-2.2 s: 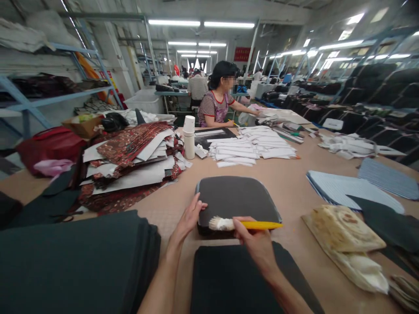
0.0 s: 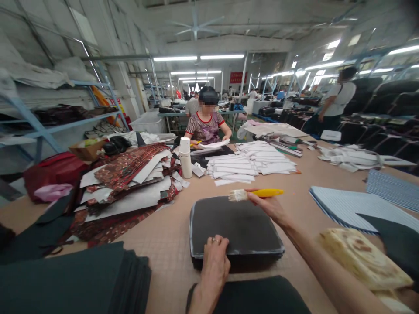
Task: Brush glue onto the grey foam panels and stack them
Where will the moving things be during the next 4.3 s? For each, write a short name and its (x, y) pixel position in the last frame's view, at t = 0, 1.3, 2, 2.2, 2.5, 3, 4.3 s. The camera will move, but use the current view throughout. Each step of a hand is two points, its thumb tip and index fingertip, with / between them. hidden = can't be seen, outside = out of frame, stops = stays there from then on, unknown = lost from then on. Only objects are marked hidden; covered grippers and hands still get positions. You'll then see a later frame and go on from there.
yellow-handled glue brush: (255, 194) (256, 179) (315, 233) (372, 277) outside outside outside
grey foam panel: (234, 226) (234, 226) (245, 233) (257, 224) (262, 301) outside outside
left hand: (221, 258)/(230, 248) (219, 254)/(228, 245) (200, 246)/(206, 237) (189, 269)/(141, 237) outside/(179, 271) outside outside
right hand: (248, 196)/(245, 194) (249, 181)/(245, 180) (298, 234)/(289, 226) (330, 252)/(319, 234) outside/(349, 311) outside outside

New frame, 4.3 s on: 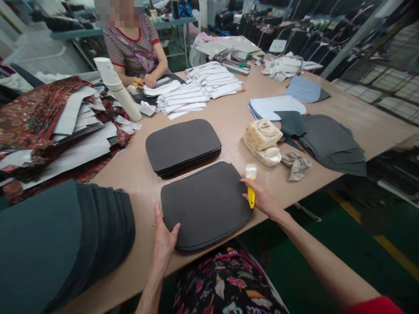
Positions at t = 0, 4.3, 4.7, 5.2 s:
yellow-handled glue brush: (251, 187) (236, 189) (244, 189) (245, 187)
grey foam panel: (205, 206) (211, 236) (236, 216) (254, 207)
left hand: (178, 220)/(155, 202) (167, 246)/(186, 221) (174, 235)/(185, 218) (197, 190)/(192, 180)
right hand: (243, 194)/(240, 182) (227, 195)/(224, 190) (234, 198)/(231, 191) unknown

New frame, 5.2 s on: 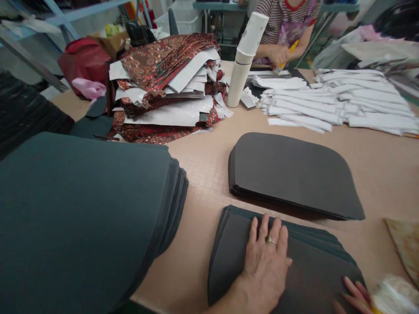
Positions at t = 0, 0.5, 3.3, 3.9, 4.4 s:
yellow-handled glue brush: (373, 313) (380, 313) outside outside hidden
dark green fabric sheet: (72, 222) (72, 222) outside (305, 301) (324, 305)
left hand: (294, 258)/(285, 229) (268, 246)/(254, 216) (197, 300)/(184, 252) (231, 277)/(221, 238) (279, 220)/(285, 199)

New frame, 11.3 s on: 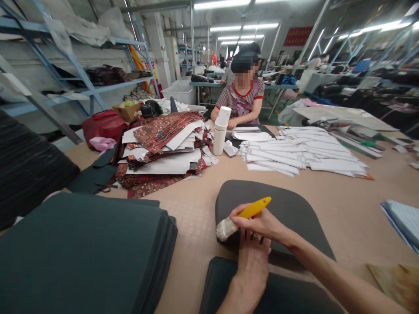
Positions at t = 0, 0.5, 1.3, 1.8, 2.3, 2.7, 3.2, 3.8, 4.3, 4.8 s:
yellow-handled glue brush: (244, 215) (236, 206) (250, 164) (292, 170) (349, 186) (361, 218) outside (269, 255) (340, 275) (367, 240)
left hand: (269, 246)/(272, 231) (269, 248)/(270, 230) (267, 239)/(269, 231) (260, 240)/(268, 230) (254, 235)/(268, 227) (255, 235)/(270, 227) (258, 228)/(262, 219) (221, 209)/(224, 198) (220, 211)/(225, 198) (273, 251)/(279, 235)
right hand: (232, 217)/(232, 218) (227, 210)/(227, 210) (244, 165)/(241, 164) (286, 172)/(281, 171) (337, 183)/(330, 183) (346, 209)/(340, 209) (412, 308)/(397, 298) (252, 243)/(252, 242) (323, 263)/(318, 262) (344, 226)/(331, 223)

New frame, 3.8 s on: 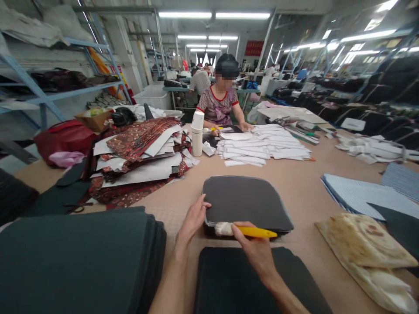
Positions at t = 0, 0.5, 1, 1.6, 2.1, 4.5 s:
yellow-handled glue brush: (245, 231) (294, 233) (305, 203) (211, 184) (218, 167) outside
grey foam panel: (245, 203) (245, 203) (245, 203) (245, 203) (245, 203) (267, 313)
left hand: (205, 204)/(206, 194) (204, 206)/(207, 194) (249, 229)/(253, 215) (242, 229)/(250, 217) (243, 225)/(251, 221) unknown
right hand: (231, 225)/(232, 225) (283, 227)/(281, 229) (290, 196)/(284, 197) (206, 189)/(206, 189) (214, 167)/(216, 168) outside

